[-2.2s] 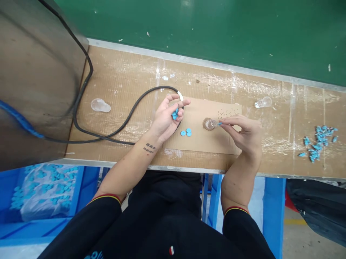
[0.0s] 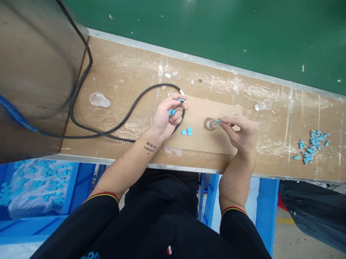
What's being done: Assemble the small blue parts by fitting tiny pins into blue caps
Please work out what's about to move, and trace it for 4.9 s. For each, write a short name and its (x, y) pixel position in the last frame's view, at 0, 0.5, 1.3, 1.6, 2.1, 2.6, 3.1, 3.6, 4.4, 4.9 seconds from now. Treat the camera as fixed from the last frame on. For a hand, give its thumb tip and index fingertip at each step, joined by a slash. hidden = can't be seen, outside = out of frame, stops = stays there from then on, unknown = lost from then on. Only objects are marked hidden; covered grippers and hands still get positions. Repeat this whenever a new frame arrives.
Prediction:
small blue clip piece with metal pin: (218, 122) (219, 121) (230, 114) (228, 116) (253, 110) (235, 130) (222, 134) (218, 132) (219, 131) (214, 130)
round blue cap: (182, 100) (183, 102) (184, 99) (184, 98) (188, 101) (208, 123) (210, 131) (211, 130) (211, 128) (211, 125)
handful of blue caps: (172, 112) (172, 113) (175, 113) (178, 116) (183, 121) (190, 127) (192, 130) stops
left hand: (182, 101)/(183, 99) (181, 100)/(183, 100) (189, 98)/(183, 97) (190, 96)/(180, 101) (194, 100)/(180, 107) (215, 127)/(210, 122) (219, 145)/(201, 132) (220, 145)/(204, 134) (220, 140)/(205, 133) (213, 130)/(209, 131)
right hand: (219, 122)/(217, 124) (222, 121)/(221, 123) (231, 115)/(231, 113) (229, 118)/(228, 117) (250, 112)/(254, 112) (234, 134)/(241, 133) (221, 137)/(226, 138) (214, 138)/(222, 138) (215, 135)/(220, 139) (211, 137)/(215, 139)

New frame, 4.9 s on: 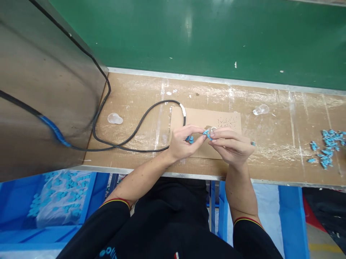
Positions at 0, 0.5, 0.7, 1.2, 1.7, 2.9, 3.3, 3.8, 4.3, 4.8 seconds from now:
small blue clip piece with metal pin: (209, 136) (211, 145) (212, 145) (211, 145) (210, 145) (229, 149) (299, 184) hidden hidden hidden
round blue cap: (206, 132) (209, 138) (210, 139) (210, 139) (209, 138) (229, 142) (301, 182) hidden hidden hidden
handful of blue caps: (190, 139) (190, 142) (191, 143) (191, 142) (190, 141) (186, 133) (173, 124) (178, 122) (179, 120) (176, 118)
left hand: (208, 136)/(206, 137) (208, 141)/(212, 141) (208, 142)/(213, 142) (208, 141)/(211, 142) (207, 140)/(211, 137) (204, 131)/(196, 129) (175, 120)/(172, 109) (188, 120)/(177, 114) (187, 112)/(185, 103) (182, 111)/(180, 103)
right hand: (208, 143)/(209, 144) (210, 140)/(223, 131) (209, 140)/(223, 131) (208, 141)/(222, 136) (209, 140)/(229, 128) (234, 144)/(235, 144) (302, 184)/(303, 184) unknown

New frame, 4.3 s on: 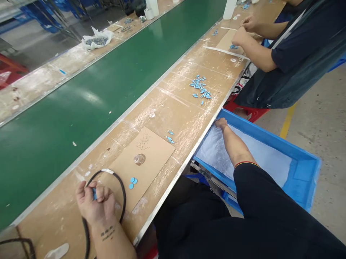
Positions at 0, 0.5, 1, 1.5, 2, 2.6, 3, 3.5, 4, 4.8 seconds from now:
left hand: (95, 182)/(83, 183) (95, 183)/(85, 183) (92, 182)/(86, 184) (94, 185)/(86, 185) (95, 183)/(86, 185) (95, 184)/(86, 185) (96, 184)/(86, 185) (97, 183)/(87, 185) (95, 183)/(86, 185) (93, 185)/(80, 189)
right hand: (213, 114)/(215, 112) (212, 118)/(215, 118) (214, 119)/(216, 120) (211, 125)/(213, 123) (211, 125)/(211, 124) (211, 124)/(212, 122) (211, 123)/(214, 120) (210, 122)/(213, 120) (212, 122)/(214, 120) (172, 134)/(174, 133)

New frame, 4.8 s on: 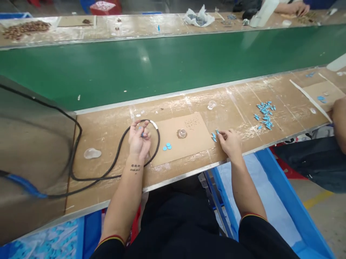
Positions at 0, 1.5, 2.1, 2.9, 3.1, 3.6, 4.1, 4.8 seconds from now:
small blue clip piece with metal pin: (217, 132) (186, 127) (184, 130) (184, 130) (186, 128) (184, 130) (184, 130) (196, 123)
handful of blue caps: (142, 135) hidden hidden (149, 138) stops
left hand: (145, 125)/(138, 121) (157, 124)/(155, 125) (150, 122)/(151, 124) (146, 120)/(150, 124) (145, 120)/(148, 124) (144, 117)/(148, 126) (146, 118)/(149, 127) (146, 117)/(149, 126)
right hand: (218, 132)/(218, 133) (187, 128)/(186, 128) (185, 130)/(183, 131) (185, 129)/(185, 131) (186, 128)/(186, 129) (185, 130)/(184, 131) (185, 130)/(184, 131) (196, 125)/(196, 124)

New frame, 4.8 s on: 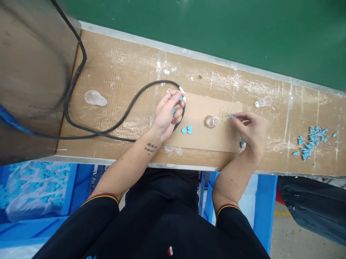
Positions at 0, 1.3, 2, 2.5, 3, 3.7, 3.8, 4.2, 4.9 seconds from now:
small blue clip piece with metal pin: (233, 117) (237, 119) (267, 114) (228, 130) (221, 130) stops
round blue cap: (181, 98) (181, 98) (196, 104) (213, 125) (212, 127) stops
handful of blue caps: (174, 112) (174, 112) (184, 120) (193, 128) (191, 129) (189, 128) stops
left hand: (186, 82)/(182, 97) (188, 83)/(182, 97) (201, 102)/(198, 103) (219, 133)/(212, 123) (216, 137)/(211, 126) (216, 139)/(213, 130) stops
right hand: (233, 120)/(232, 118) (237, 121)/(236, 120) (268, 117)/(267, 115) (226, 134)/(232, 132) (218, 136)/(222, 134) (219, 135)/(223, 133) (220, 135)/(223, 133) (223, 134)/(222, 132) (219, 134)/(222, 132)

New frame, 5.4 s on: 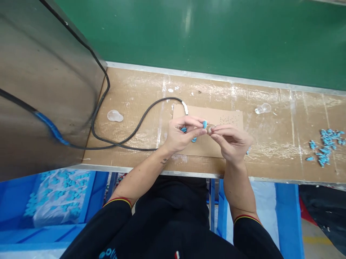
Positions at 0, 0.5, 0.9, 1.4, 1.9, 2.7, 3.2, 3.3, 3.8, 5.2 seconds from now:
small blue clip piece with metal pin: (199, 132) (187, 129) (203, 123) (234, 110) (216, 130) (207, 125) (208, 127) (208, 128) (205, 129) (206, 141)
round blue cap: (205, 124) (173, 97) (174, 106) (181, 112) (198, 123) (201, 122) (202, 124) (202, 123) (202, 124) (208, 132)
left hand: (209, 134)/(201, 129) (174, 100)/(174, 93) (172, 112)/(178, 102) (178, 118)/(182, 108) (197, 124)/(195, 119) (201, 125)/(195, 127) (202, 129)/(198, 127) (203, 128)/(198, 127) (203, 130)/(200, 128) (205, 136)/(207, 135)
right hand: (209, 135)/(211, 137) (195, 128)/(194, 129) (189, 129)/(189, 128) (229, 112)/(231, 109) (215, 134)/(224, 130) (202, 131)/(209, 130) (202, 132)/(208, 133) (202, 133)/(207, 133) (204, 134)/(202, 137) (205, 136)/(235, 126)

